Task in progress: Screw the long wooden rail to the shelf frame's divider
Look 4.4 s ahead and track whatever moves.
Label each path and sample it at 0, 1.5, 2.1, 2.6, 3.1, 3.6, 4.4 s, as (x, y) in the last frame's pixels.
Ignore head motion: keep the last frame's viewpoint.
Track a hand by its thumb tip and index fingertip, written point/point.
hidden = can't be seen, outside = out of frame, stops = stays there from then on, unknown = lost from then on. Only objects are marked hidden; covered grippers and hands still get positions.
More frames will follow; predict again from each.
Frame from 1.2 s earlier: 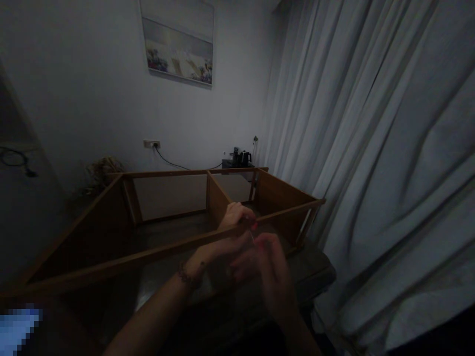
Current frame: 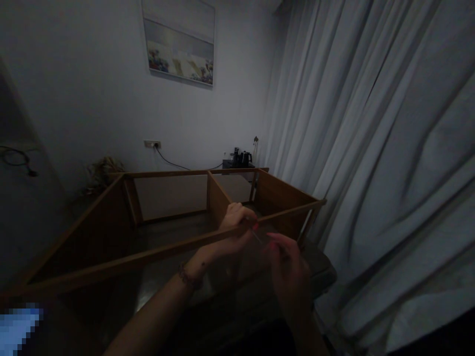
right hand: (273, 244)/(269, 238) (269, 240)/(269, 229) (258, 246)/(253, 229) (258, 248)/(249, 240) (268, 238)/(256, 232) (267, 248)/(257, 233) (257, 242)/(249, 237)

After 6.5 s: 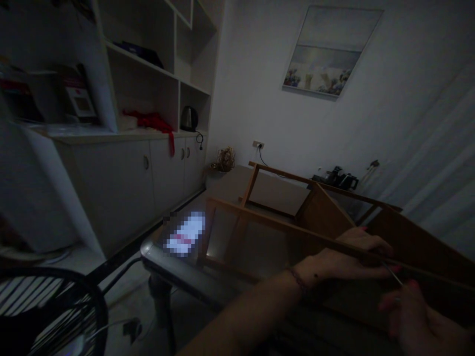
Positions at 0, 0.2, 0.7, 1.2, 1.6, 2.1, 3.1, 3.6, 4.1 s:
wooden shelf frame with rails: (312, 227) (312, 227) (312, 227) (312, 227) (312, 227) (305, 231) (314, 243) (310, 237) (310, 237)
metal hex key: (395, 276) (396, 277) (392, 273) (389, 272) (434, 299) hidden hidden hidden hidden
left hand: (402, 278)/(391, 260) (400, 276)/(389, 258) (394, 269)/(384, 259) (389, 266)/(386, 257) (382, 274)/(381, 245) (276, 288)/(274, 281) (272, 293)/(266, 288) (277, 306)/(275, 291) (274, 307)/(277, 292)
right hand: (400, 287)/(389, 310) (392, 283)/(384, 308) (396, 272)/(388, 317) (392, 271)/(369, 305) (447, 312)/(385, 299) (366, 311)/(346, 304) (364, 330)/(346, 326) (389, 314)/(369, 302) (360, 287)/(366, 282)

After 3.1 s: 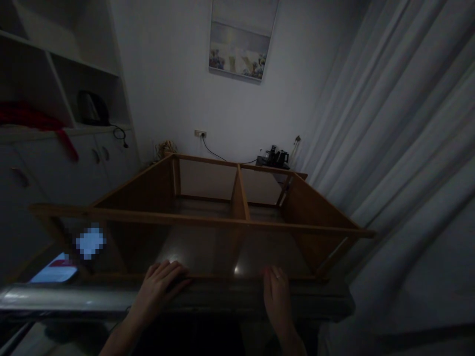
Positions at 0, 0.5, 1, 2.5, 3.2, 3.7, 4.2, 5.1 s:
small dark screw: hidden hidden hidden (287, 247) (211, 311) (209, 311) (224, 302) (238, 302)
left hand: (187, 278)/(186, 275) (196, 286)/(198, 273) (195, 289)/(200, 273) (208, 287)/(211, 273) (206, 309)/(201, 321) (207, 297)/(204, 311) (225, 297)/(220, 313) (228, 284)/(224, 273)
right hand: (266, 273)/(259, 275) (283, 253)/(275, 249) (275, 240)/(280, 235) (285, 247)/(287, 252) (212, 320)/(212, 325) unknown

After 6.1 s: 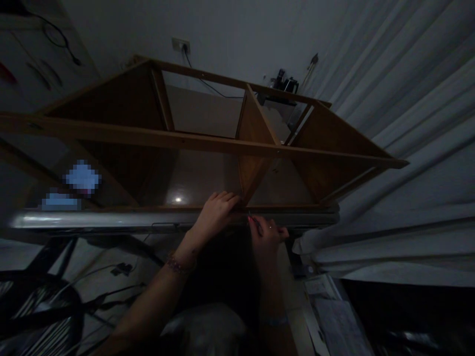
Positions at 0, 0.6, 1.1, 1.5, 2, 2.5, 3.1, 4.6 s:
left hand: (239, 212)/(240, 203) (257, 202)/(248, 171) (254, 191)/(241, 187) (248, 192)/(238, 191) (242, 196)/(233, 196) unknown
right hand: (252, 217)/(250, 219) (249, 215)/(246, 218) (246, 216)/(244, 221) (247, 212)/(244, 217) (248, 208)/(246, 216) (246, 206)/(250, 209) (244, 212)/(251, 208) (260, 231)/(257, 230)

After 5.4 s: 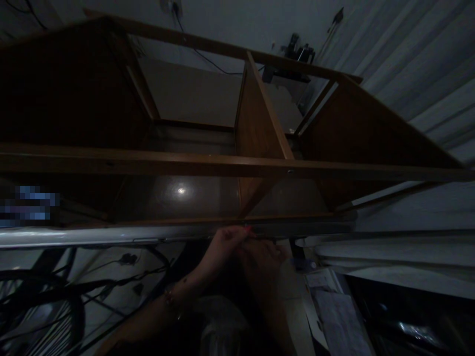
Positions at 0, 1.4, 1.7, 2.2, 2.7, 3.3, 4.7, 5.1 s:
small dark screw: (251, 232) (243, 227) (243, 226) (243, 225) (243, 224) hidden hidden hidden
left hand: (253, 229)/(254, 238) (248, 230)/(255, 236) (247, 232)/(255, 236) (247, 237)/(254, 240) (247, 236)/(252, 238) (248, 235)/(253, 238) (244, 231)/(247, 235) (246, 231)/(250, 235)

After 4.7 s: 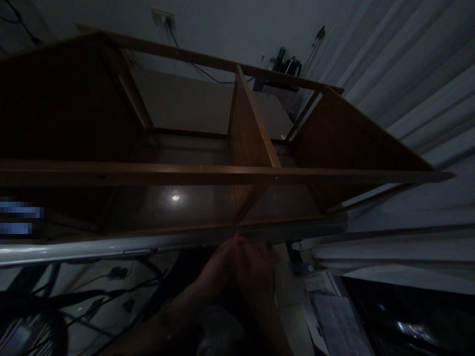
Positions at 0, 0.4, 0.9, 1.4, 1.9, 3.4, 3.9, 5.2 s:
right hand: (238, 248)/(235, 252) (245, 249)/(235, 253) (241, 249)/(241, 247) (242, 245)/(238, 255) (235, 249)/(240, 252) (243, 249)/(239, 242) (249, 247)/(244, 242) (241, 249)/(240, 257)

